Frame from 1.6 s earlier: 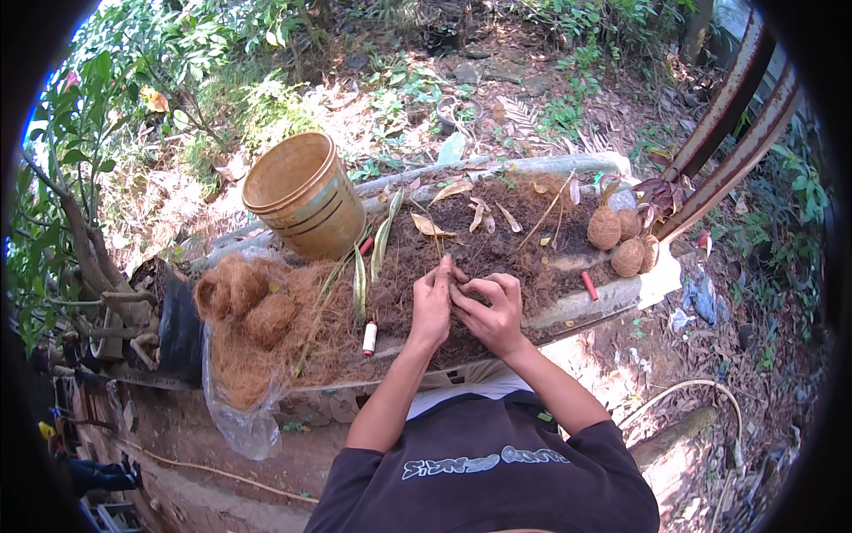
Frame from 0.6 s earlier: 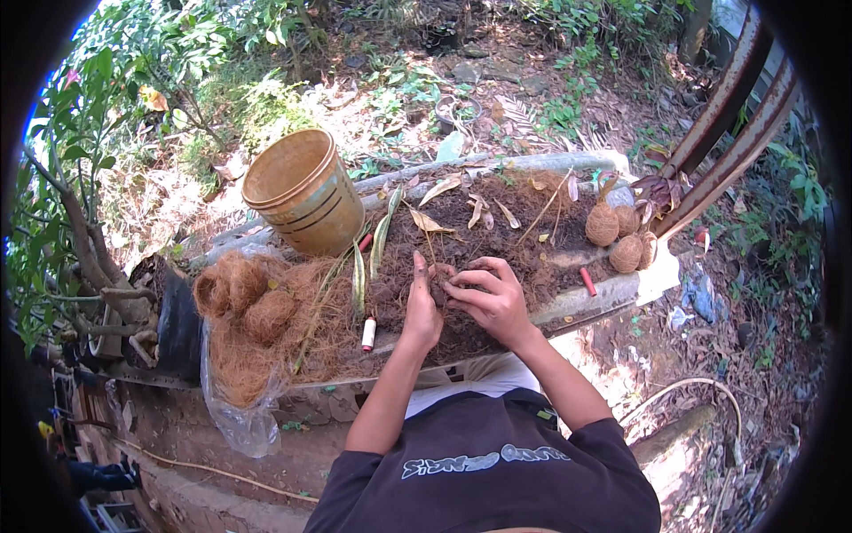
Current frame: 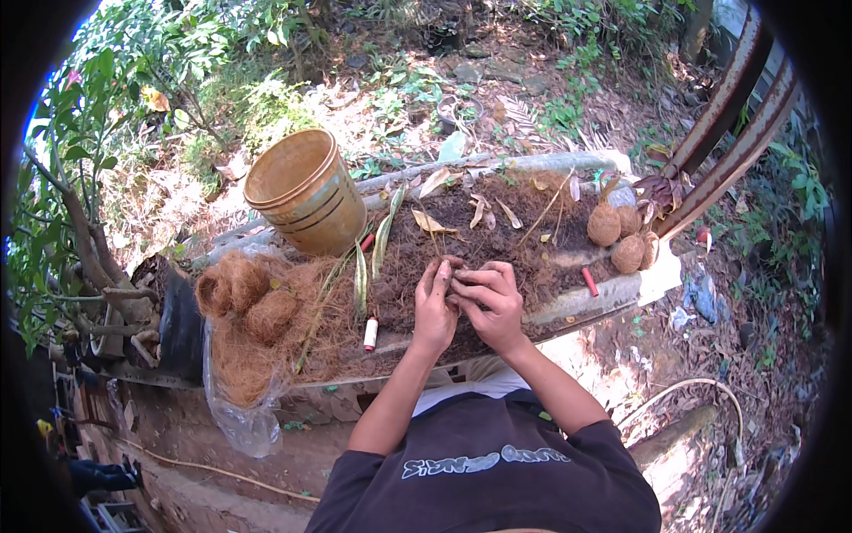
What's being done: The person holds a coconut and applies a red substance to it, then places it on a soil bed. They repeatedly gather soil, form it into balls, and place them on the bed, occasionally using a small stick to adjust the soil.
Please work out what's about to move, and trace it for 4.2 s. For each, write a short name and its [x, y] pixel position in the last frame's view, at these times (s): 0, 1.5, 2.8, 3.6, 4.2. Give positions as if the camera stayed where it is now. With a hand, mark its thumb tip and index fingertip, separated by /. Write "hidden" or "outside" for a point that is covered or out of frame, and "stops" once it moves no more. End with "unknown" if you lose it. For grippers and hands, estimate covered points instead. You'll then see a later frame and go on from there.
soil ball with leafy seedling: [449, 282] [428, 282] [425, 288] [441, 284] [444, 285]
left hand: [441, 268]/[451, 262] [454, 278]/[440, 273] [435, 275]/[435, 277] [440, 275]/[449, 266] [445, 272]/[460, 273]
right hand: [458, 297]/[458, 283] [492, 303]/[490, 286] [502, 287]/[493, 276] [467, 284]/[461, 272] [457, 298]/[457, 280]

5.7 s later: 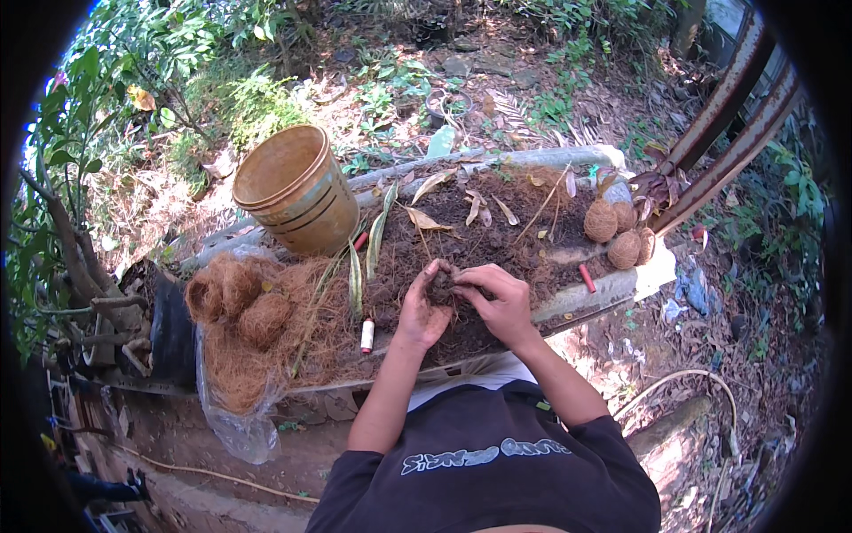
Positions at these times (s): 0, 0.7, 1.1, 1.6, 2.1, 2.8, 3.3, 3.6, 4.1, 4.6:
left hand: [430, 268]/[442, 265] [432, 259]/[444, 276] [435, 254]/[441, 276] [433, 257]/[434, 285] [449, 261]/[450, 280] [475, 273]/[471, 271] [466, 270]/[469, 273] [460, 263]/[464, 271] [445, 262]/[447, 268] [446, 264]/[449, 271]
right hand: [460, 292]/[459, 278] [462, 309]/[454, 301] [460, 308]/[450, 299] [495, 253]/[498, 232] [505, 256]/[505, 238] [479, 279]/[485, 263] [477, 272]/[473, 262] [494, 250]/[492, 240] [488, 259]/[486, 240] [474, 268]/[481, 257]

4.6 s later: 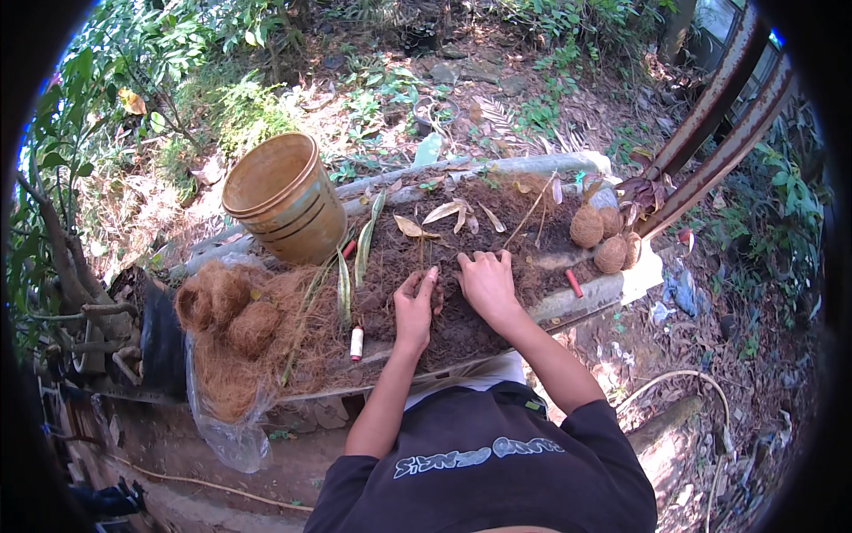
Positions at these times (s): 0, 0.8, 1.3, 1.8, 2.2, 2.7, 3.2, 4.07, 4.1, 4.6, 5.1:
left hand: [433, 271]/[437, 279] [431, 272]/[436, 278] [432, 274]/[436, 280] [431, 272]/[436, 276] [434, 272]/[443, 268] [411, 265]/[433, 263] [415, 259]/[431, 258] [417, 270]/[430, 265] [417, 271]/[429, 263] [425, 270]/[434, 270] [411, 262]/[417, 261]
right hand: [461, 275]/[467, 264] [480, 258]/[473, 247] [475, 277]/[465, 264] [486, 248]/[486, 232] [473, 266]/[463, 253] [447, 303]/[439, 276] [448, 312]/[436, 284] [449, 313]/[431, 302] [451, 312]/[433, 302] [445, 314]/[434, 309] [474, 272]/[470, 247]

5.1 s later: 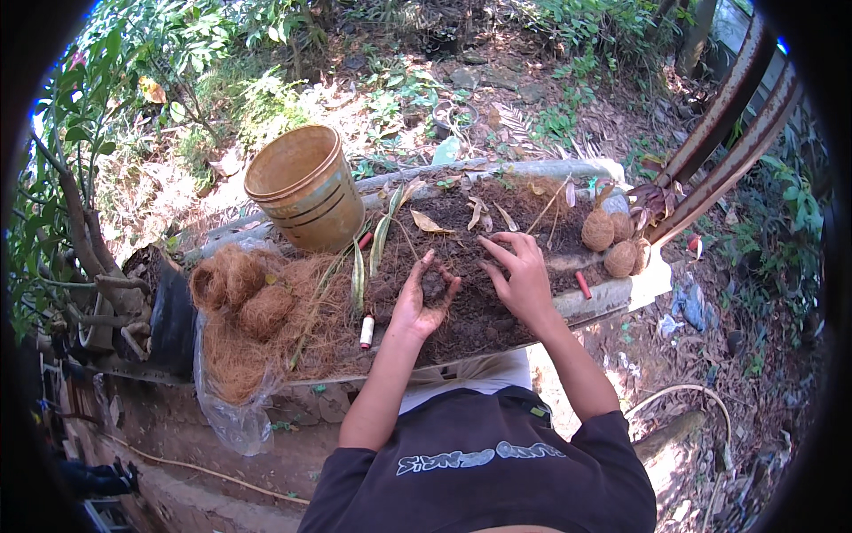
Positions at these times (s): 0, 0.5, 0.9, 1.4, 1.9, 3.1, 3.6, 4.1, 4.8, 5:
left hand: [425, 255]/[432, 255] [428, 262]/[438, 262] [433, 253]/[446, 263] [439, 261]/[458, 269] [435, 258]/[442, 262] [429, 259]/[444, 255] [431, 259]/[443, 272] [429, 251]/[456, 257] [411, 248]/[417, 268] [413, 253]/[419, 269]
right hand: [486, 267]/[484, 243] [452, 301]/[439, 294] [459, 299]/[452, 289] [463, 308]/[449, 297] [459, 312]/[442, 299] [456, 300]/[453, 280] [465, 305]/[452, 300] [467, 306]/[450, 301] [513, 306]/[504, 292] [522, 282]/[515, 268]

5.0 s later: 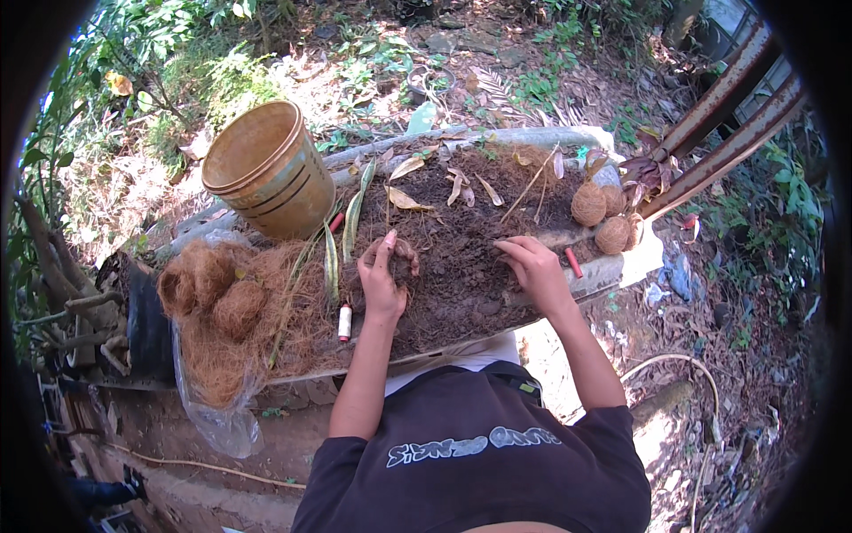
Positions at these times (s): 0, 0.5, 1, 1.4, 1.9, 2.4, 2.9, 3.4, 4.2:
soil ball with leafy seedling: [395, 268] [405, 269] [406, 269] [406, 269] [405, 269] [411, 270] [409, 268] [423, 268] [426, 262]
left hand: [388, 235]/[396, 252] [407, 244]/[413, 259] [407, 244]/[416, 254] [407, 243]/[419, 254] [405, 243]/[415, 253] [392, 241]/[410, 254] [394, 238]/[412, 251] [409, 237]/[434, 238] [412, 234]/[435, 236]
right hand: [508, 261]/[500, 246] [485, 290]/[469, 275] [508, 252]/[500, 240] [470, 305]/[472, 273] [464, 309]/[452, 288] [477, 306]/[460, 288] [482, 284]/[467, 272] [484, 256]/[471, 236] [454, 278]/[431, 256]

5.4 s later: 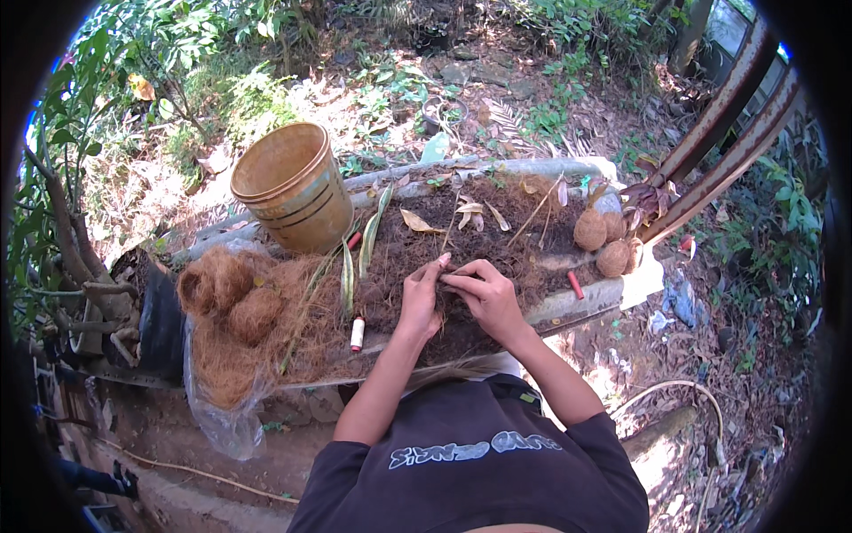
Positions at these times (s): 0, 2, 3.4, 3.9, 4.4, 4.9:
soil ball with leafy seedling: [441, 285] [438, 292] [434, 279] [437, 261] [421, 277] [424, 283]
left hand: [440, 261]/[449, 265] [421, 268]/[444, 265] [423, 254]/[437, 255] [391, 243]/[436, 243] [390, 250]/[420, 257] [401, 249]/[419, 265]
right hand: [458, 294]/[449, 279] [442, 315]/[442, 289] [444, 297]/[439, 275] [447, 284]/[450, 256] [434, 300]/[429, 279] [436, 306]/[428, 295]

